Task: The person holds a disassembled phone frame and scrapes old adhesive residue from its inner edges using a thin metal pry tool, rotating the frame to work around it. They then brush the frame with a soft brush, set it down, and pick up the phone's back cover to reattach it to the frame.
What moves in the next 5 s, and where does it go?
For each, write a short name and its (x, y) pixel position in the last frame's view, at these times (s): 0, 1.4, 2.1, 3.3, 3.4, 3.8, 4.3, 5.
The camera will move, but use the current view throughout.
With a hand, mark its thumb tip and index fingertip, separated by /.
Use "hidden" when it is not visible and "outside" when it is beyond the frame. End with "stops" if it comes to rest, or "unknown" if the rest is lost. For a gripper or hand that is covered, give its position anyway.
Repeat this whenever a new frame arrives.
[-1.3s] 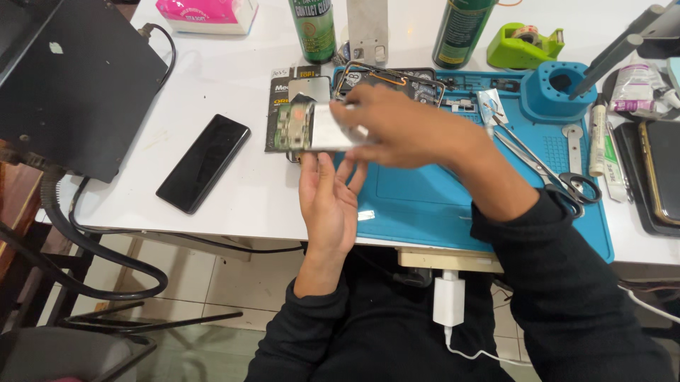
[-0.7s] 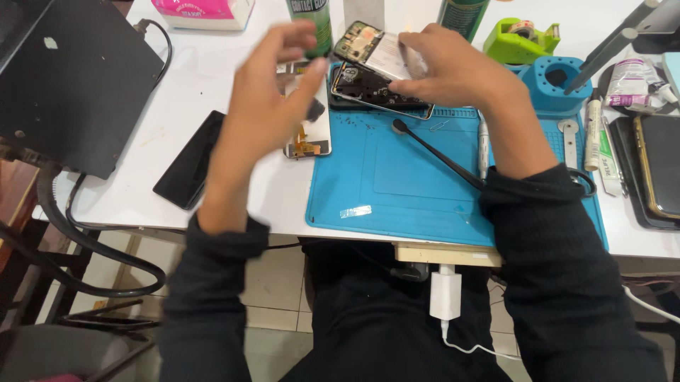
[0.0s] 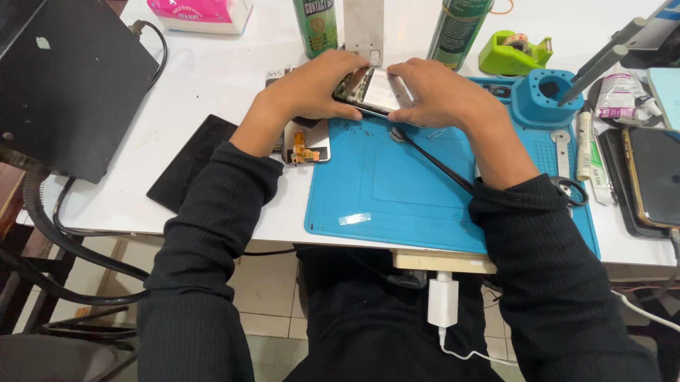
display panel with orange flex cable: (307, 138) (307, 138) (307, 138) (304, 117) (306, 114) (313, 108) (324, 104) (403, 51)
dark film patch: (311, 114) (311, 114) (311, 114) (300, 83) (303, 79) (303, 56) (312, 42) (311, 102)
left hand: (371, 122)/(384, 50) (368, 122)/(368, 56) (371, 100)/(361, 34) (324, 66)/(288, 56) (324, 59)/(296, 54) (314, 28)/(314, 43) (307, 16)/(326, 38) (319, 69)/(319, 51)
right hand: (376, 119)/(374, 59) (384, 124)/(362, 48) (374, 112)/(375, 34) (344, 126)/(351, 99) (328, 119)/(343, 93) (292, 112)/(328, 89) (290, 120)/(335, 76) (372, 84)/(418, 28)

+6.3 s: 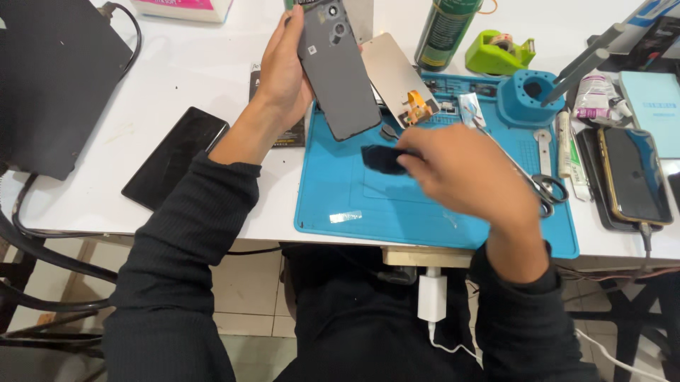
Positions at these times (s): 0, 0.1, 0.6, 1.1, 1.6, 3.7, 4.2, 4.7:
gray phone back cover: (338, 69) (343, 75) (366, 106) (344, 88) (306, 73) (310, 80) (296, 70) (300, 66)
dark film patch: (384, 159) (380, 173) (387, 184) stops
black toothbrush: (390, 134) (390, 134) (420, 156) (422, 163) (395, 177) (321, 72) (300, 50) (305, 47)
green contact cleaner spray can: (291, 5) (291, 5) (291, 5) (291, 5) (291, 5) hidden hidden (383, 79)
left hand: (295, 10)/(326, 14) (301, 14)/(339, 15) (350, 49)/(373, 51) (336, 50)/(340, 46) (285, 23)/(307, 43) (316, 23)/(310, 15) (299, 10)/(294, 4) (304, 13)/(301, 9)
right hand: (406, 164)/(408, 155) (396, 173)/(398, 167) (431, 174)/(440, 162) (428, 181)/(440, 170) (412, 190)/(416, 179) unknown

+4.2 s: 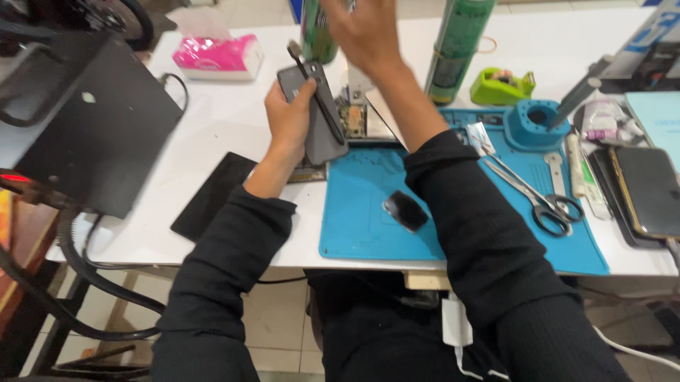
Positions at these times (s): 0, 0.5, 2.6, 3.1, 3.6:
gray phone back cover: (317, 115) (320, 110) (247, 82) (263, 87) (316, 113)
black toothbrush: (320, 98) (324, 95) (243, 64) (270, 77) (321, 85)
left hand: (317, 66)/(313, 61) (322, 68)/(319, 64) (219, 18)/(212, 13) (244, 23)/(235, 16) (310, 50)/(304, 39)

